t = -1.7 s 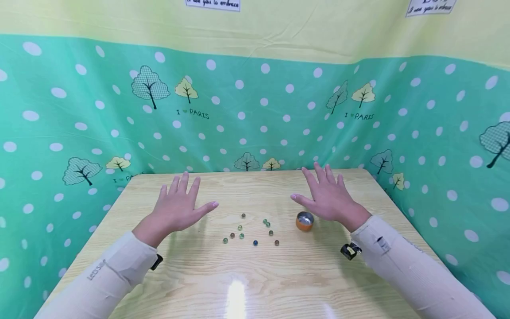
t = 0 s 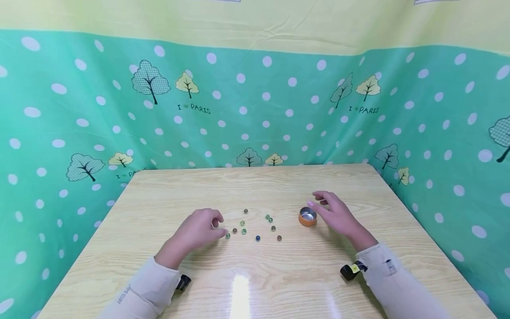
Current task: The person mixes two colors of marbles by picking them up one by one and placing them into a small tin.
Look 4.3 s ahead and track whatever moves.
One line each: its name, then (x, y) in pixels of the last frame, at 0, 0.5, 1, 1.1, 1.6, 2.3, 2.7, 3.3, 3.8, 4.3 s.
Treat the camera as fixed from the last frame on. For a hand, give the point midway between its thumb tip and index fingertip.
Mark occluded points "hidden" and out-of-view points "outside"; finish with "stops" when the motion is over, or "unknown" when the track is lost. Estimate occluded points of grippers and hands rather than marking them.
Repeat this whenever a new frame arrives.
green glass marble: (228, 236) (228, 236) (228, 236) (228, 236) (229, 236) (228, 237) (238, 227) (258, 217) (276, 212) (294, 211)
left hand: (221, 229) (224, 238) (223, 241) (223, 242) (224, 241) (224, 241) (233, 232) (255, 222) (274, 216) (292, 214)
right hand: (310, 198) (308, 207) (305, 218) stops

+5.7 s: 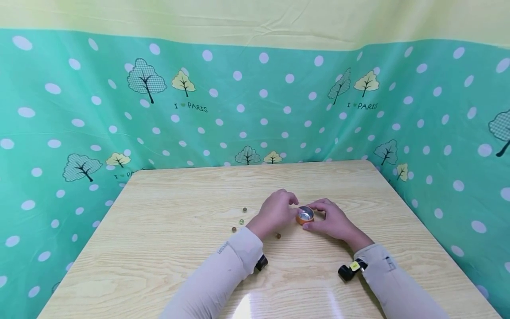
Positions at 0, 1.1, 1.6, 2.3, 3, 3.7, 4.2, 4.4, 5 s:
dark glass marble: (245, 210) (245, 210) (245, 210) (246, 209) (246, 210) (249, 206) (261, 202) (266, 200) (280, 199)
left hand: (297, 209) (254, 201) (244, 204) (244, 210) (243, 213) (246, 209) (257, 205) (263, 203) (279, 201)

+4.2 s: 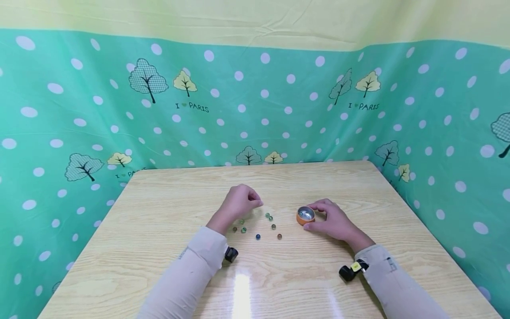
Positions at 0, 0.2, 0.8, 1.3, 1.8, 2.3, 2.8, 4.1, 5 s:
dark glass marble: (261, 202) (266, 200) (281, 199) (292, 201) (297, 205) (299, 208) (302, 208) hidden hidden
left hand: (258, 205) (264, 203) (279, 201) (290, 202) (295, 206) (298, 209) (300, 210) (296, 210) (277, 210)

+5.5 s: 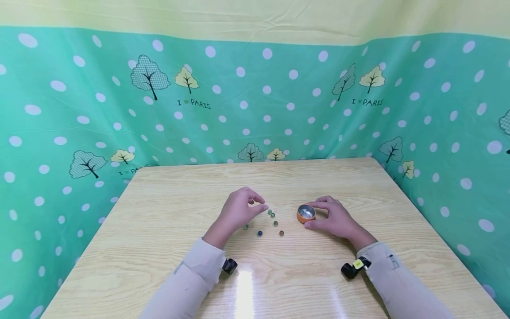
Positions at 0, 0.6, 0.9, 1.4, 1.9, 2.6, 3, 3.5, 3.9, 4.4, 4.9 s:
brown glass marble: (237, 226) (237, 226) (237, 226) (237, 226) (237, 226) (238, 226) (238, 224) (242, 215) (250, 211) (260, 207) (270, 204)
left hand: (263, 207) (247, 210) (243, 211) (239, 217) (236, 226) (234, 230) (234, 227) (239, 220) (246, 215) (257, 210) (267, 207)

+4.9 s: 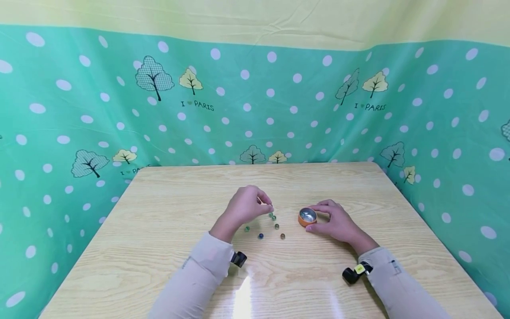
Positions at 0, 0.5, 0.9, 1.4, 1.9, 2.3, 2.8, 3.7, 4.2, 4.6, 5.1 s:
brown glass marble: (272, 206) (280, 205) (288, 202) (297, 201) (304, 203) (306, 206) (309, 208) (309, 208) hidden hidden hidden
left hand: (269, 210) (278, 207) (285, 205) (296, 202) (303, 204) (306, 207) (308, 209) (309, 210) (306, 209) (300, 208) (291, 208)

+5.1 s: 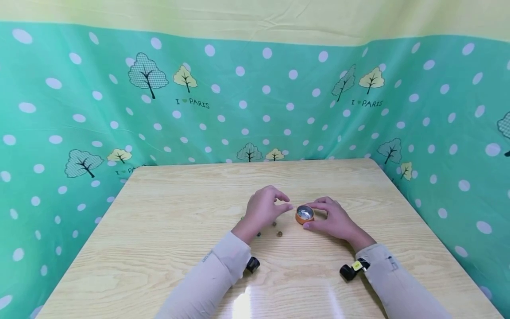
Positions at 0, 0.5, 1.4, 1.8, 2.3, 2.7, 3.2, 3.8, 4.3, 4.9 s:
yellow-green glass marble: (243, 219) (243, 219) (243, 219) (243, 219) (243, 219) (244, 219) (244, 218) (245, 218) (255, 211) (269, 204)
left hand: (288, 205) (274, 209) (254, 209) (247, 211) (243, 217) (242, 222) (240, 222) (242, 220) (251, 214) (267, 207)

